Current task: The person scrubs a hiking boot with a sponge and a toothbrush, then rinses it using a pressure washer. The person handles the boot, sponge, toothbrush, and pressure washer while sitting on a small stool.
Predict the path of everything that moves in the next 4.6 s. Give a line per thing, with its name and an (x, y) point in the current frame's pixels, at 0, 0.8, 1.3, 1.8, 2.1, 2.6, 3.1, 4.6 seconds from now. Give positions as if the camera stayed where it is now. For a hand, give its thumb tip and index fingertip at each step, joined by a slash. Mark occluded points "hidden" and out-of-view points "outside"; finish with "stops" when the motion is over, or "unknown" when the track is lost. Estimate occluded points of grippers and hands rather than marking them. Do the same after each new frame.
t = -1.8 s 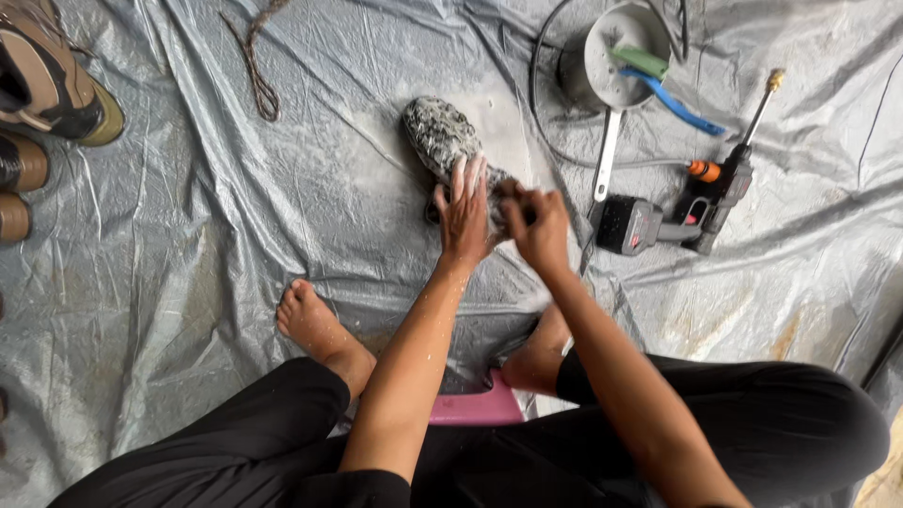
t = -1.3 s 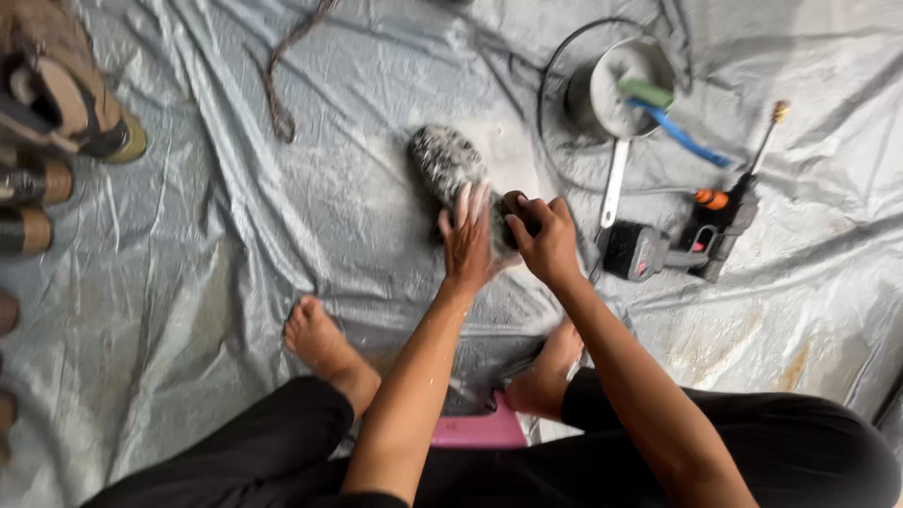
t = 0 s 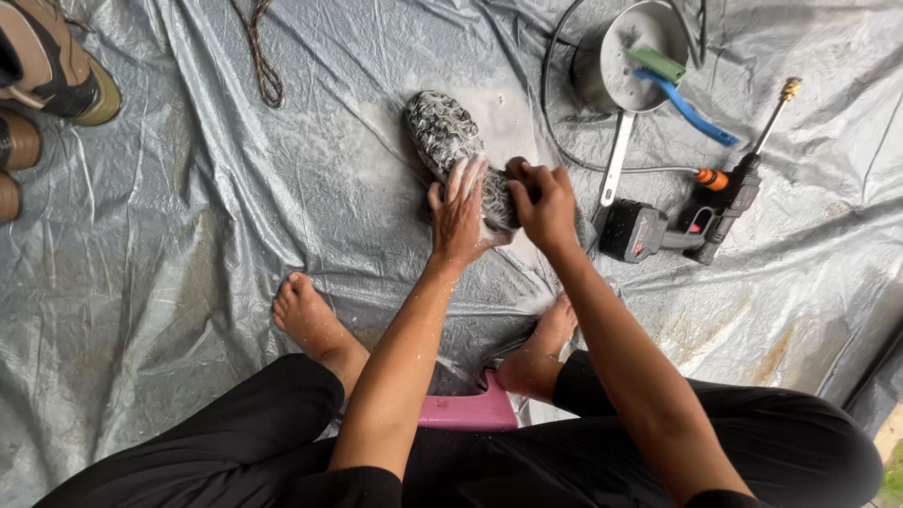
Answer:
soapy hiking boot: (457, 155) (464, 160) (466, 175) (448, 197) (444, 191) (445, 187) (462, 190) (446, 210)
dark scrubbing sponge: (519, 178) (527, 186) (525, 200) (497, 219) (478, 204) (480, 250) (622, 67) (659, 125)
blue long-handled brush: (684, 109) (684, 109) (684, 109) (684, 109) (684, 109) (684, 109) (684, 109) (636, 144)
left hand: (508, 240)/(486, 163) (513, 242)/(489, 168) (520, 252)/(472, 176) (493, 261)/(429, 202) (487, 264)/(420, 207) (478, 262)/(418, 202) (407, 220)/(431, 212) (425, 191)/(415, 188)
right hand: (511, 185)/(526, 169) (517, 193)/(534, 181) (527, 183)/(533, 182) (488, 227)/(496, 204) (471, 204)/(478, 185) (468, 240)/(475, 220) (624, 60)/(635, 59) (675, 199)/(662, 180)

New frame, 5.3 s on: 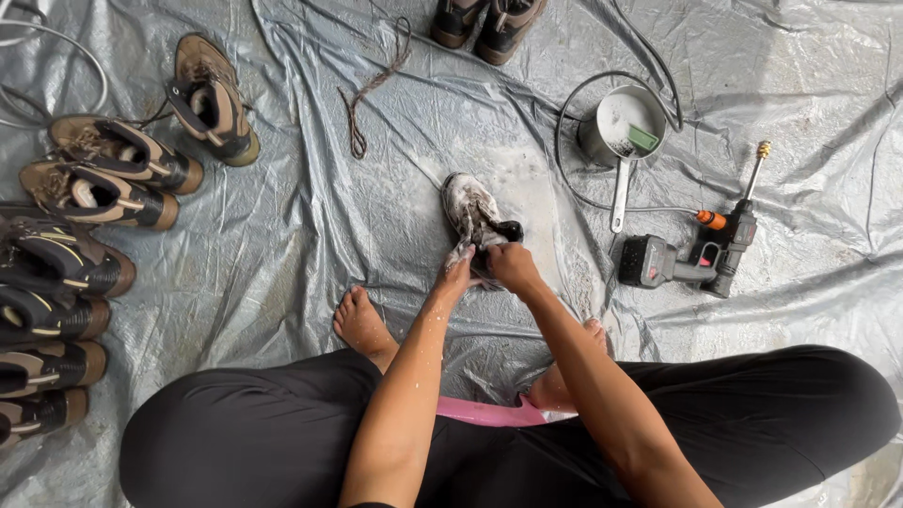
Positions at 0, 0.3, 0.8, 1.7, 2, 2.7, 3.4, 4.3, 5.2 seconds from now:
soapy hiking boot: (477, 223) (491, 222) (501, 227) (471, 221) (469, 223) (463, 227) (469, 225) (463, 224) (464, 215)
blue long-handled brush: (540, 232) (510, 259) (512, 269) (489, 250) (490, 244) (491, 252) (502, 246) (643, 138) (517, 226)
left hand: (476, 244)/(470, 246) (482, 240)/(478, 206) (485, 224)/(478, 247) (459, 227)/(468, 249) (470, 228)/(482, 247) (467, 235)/(485, 242) (465, 211)/(492, 227) (457, 214)/(478, 228) (456, 209)/(491, 211)
right hand: (488, 248)/(487, 263) (512, 262)/(506, 277) (518, 291)/(522, 288) (509, 271)/(508, 279) (511, 265)/(508, 272) (518, 264)/(525, 267) (533, 254)/(534, 261) (674, 138)/(667, 142) (546, 217)/(544, 222)

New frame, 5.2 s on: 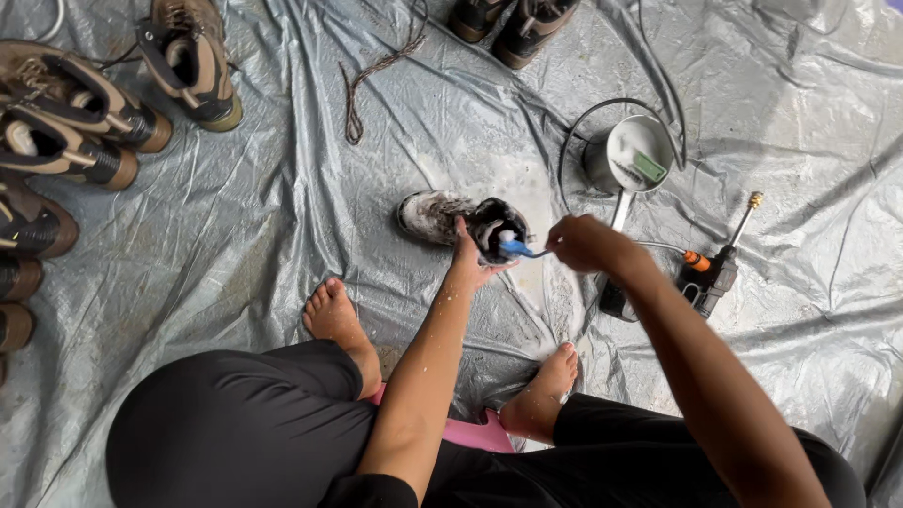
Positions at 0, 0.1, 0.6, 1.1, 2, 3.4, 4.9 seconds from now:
blue long-handled brush: (521, 248) (516, 247) (518, 247) (509, 254) (499, 260) (495, 257) (589, 214)
left hand: (456, 216)/(491, 223) (460, 217)/(489, 224) (457, 220)/(482, 234) (462, 223)/(480, 239) (454, 220)/(472, 241) (464, 220)/(478, 237) (455, 217)/(492, 229)
right hand: (553, 245)/(548, 248) (544, 249)/(541, 253) (559, 235)/(557, 245) (526, 263)/(522, 264) (526, 260)/(525, 264) (512, 273)/(504, 275) (631, 227)/(618, 225)

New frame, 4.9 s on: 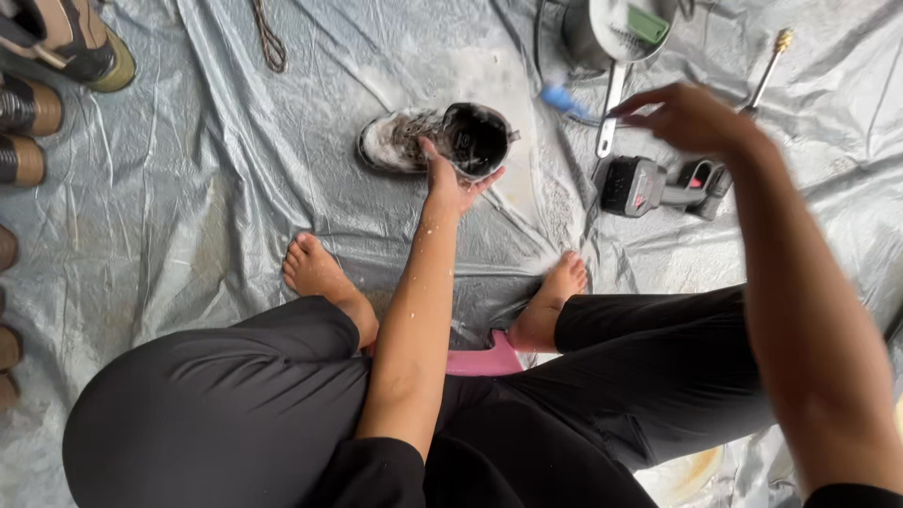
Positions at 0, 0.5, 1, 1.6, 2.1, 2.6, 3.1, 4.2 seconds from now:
blue long-handled brush: (571, 107) (657, 27) (648, 25) (485, 161) (513, 154) (494, 160) (494, 185) (480, 179)
left hand: (418, 138)/(466, 142) (422, 143)/(453, 155) (435, 130)/(470, 141) (433, 145)/(472, 149) (445, 148)/(469, 154) (435, 144)/(465, 152) (437, 152)/(469, 147) (432, 153)/(468, 146)
right hand: (623, 116)/(609, 115) (669, 35)/(668, 55) (679, 76)/(668, 74) (515, 163)/(511, 167) (536, 137)/(548, 138) (521, 166)/(528, 165) (529, 189)/(528, 191) (502, 198)/(499, 194)

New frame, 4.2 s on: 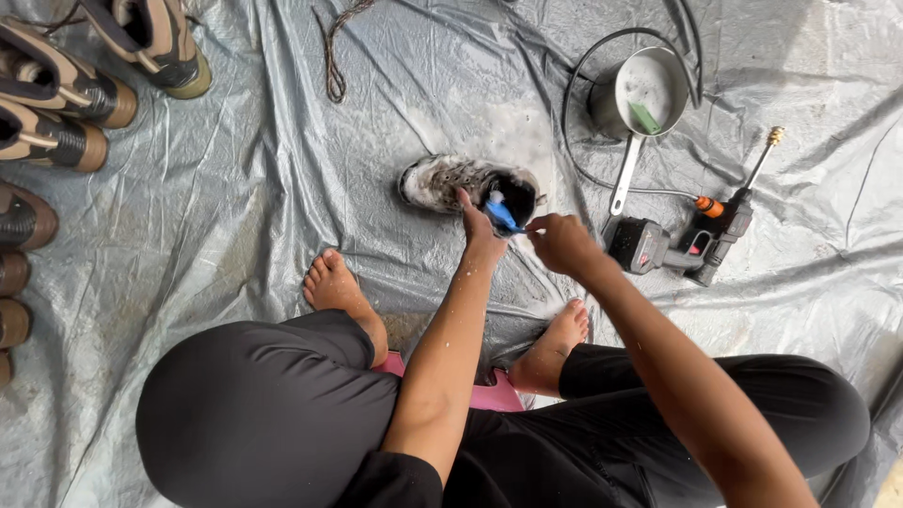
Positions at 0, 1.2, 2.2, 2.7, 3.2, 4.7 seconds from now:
soapy hiking boot: (468, 190) (470, 188) (477, 185) (485, 164) (505, 140) (493, 143)
blue long-handled brush: (504, 217) (522, 218) (551, 207) (533, 202) (674, 97) (509, 178)
left hand: (459, 190)/(491, 188) (455, 188)/(488, 190) (460, 189)/(487, 201) (473, 161)/(486, 183) (525, 175)/(530, 211) (463, 177)/(492, 167)
right hand: (523, 237)/(520, 233) (554, 222)/(556, 229) (591, 210)/(596, 213) (551, 219)/(556, 231) (691, 121)/(681, 117) (531, 162)/(541, 169)

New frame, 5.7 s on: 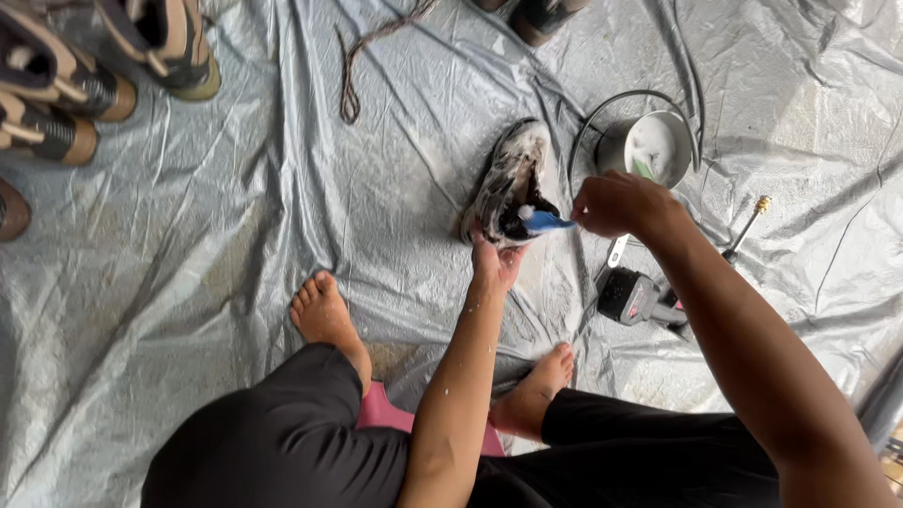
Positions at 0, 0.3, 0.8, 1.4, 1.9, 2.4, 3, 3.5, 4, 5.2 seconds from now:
blue long-handled brush: (546, 222) (552, 213) (539, 213) (534, 234) (510, 233) (529, 234) (520, 234) (551, 233) (509, 231) (512, 229)
left hand: (474, 214)/(502, 212) (472, 211)/(500, 211) (474, 217)/(505, 220) (470, 214)/(498, 216) (475, 219)/(497, 221) (472, 216)/(497, 211) (477, 217)/(504, 218) (476, 213)/(505, 213) (471, 218)/(497, 222) (491, 228)/(520, 243)
right hand: (578, 225)/(575, 228) (603, 219)/(603, 207) (578, 236)/(580, 239) (566, 236)/(562, 242) (517, 247)/(512, 247) (563, 230)/(561, 238) (541, 244)/(538, 250) (582, 239)/(577, 242) (519, 244)/(513, 238) (525, 246)/(516, 238)

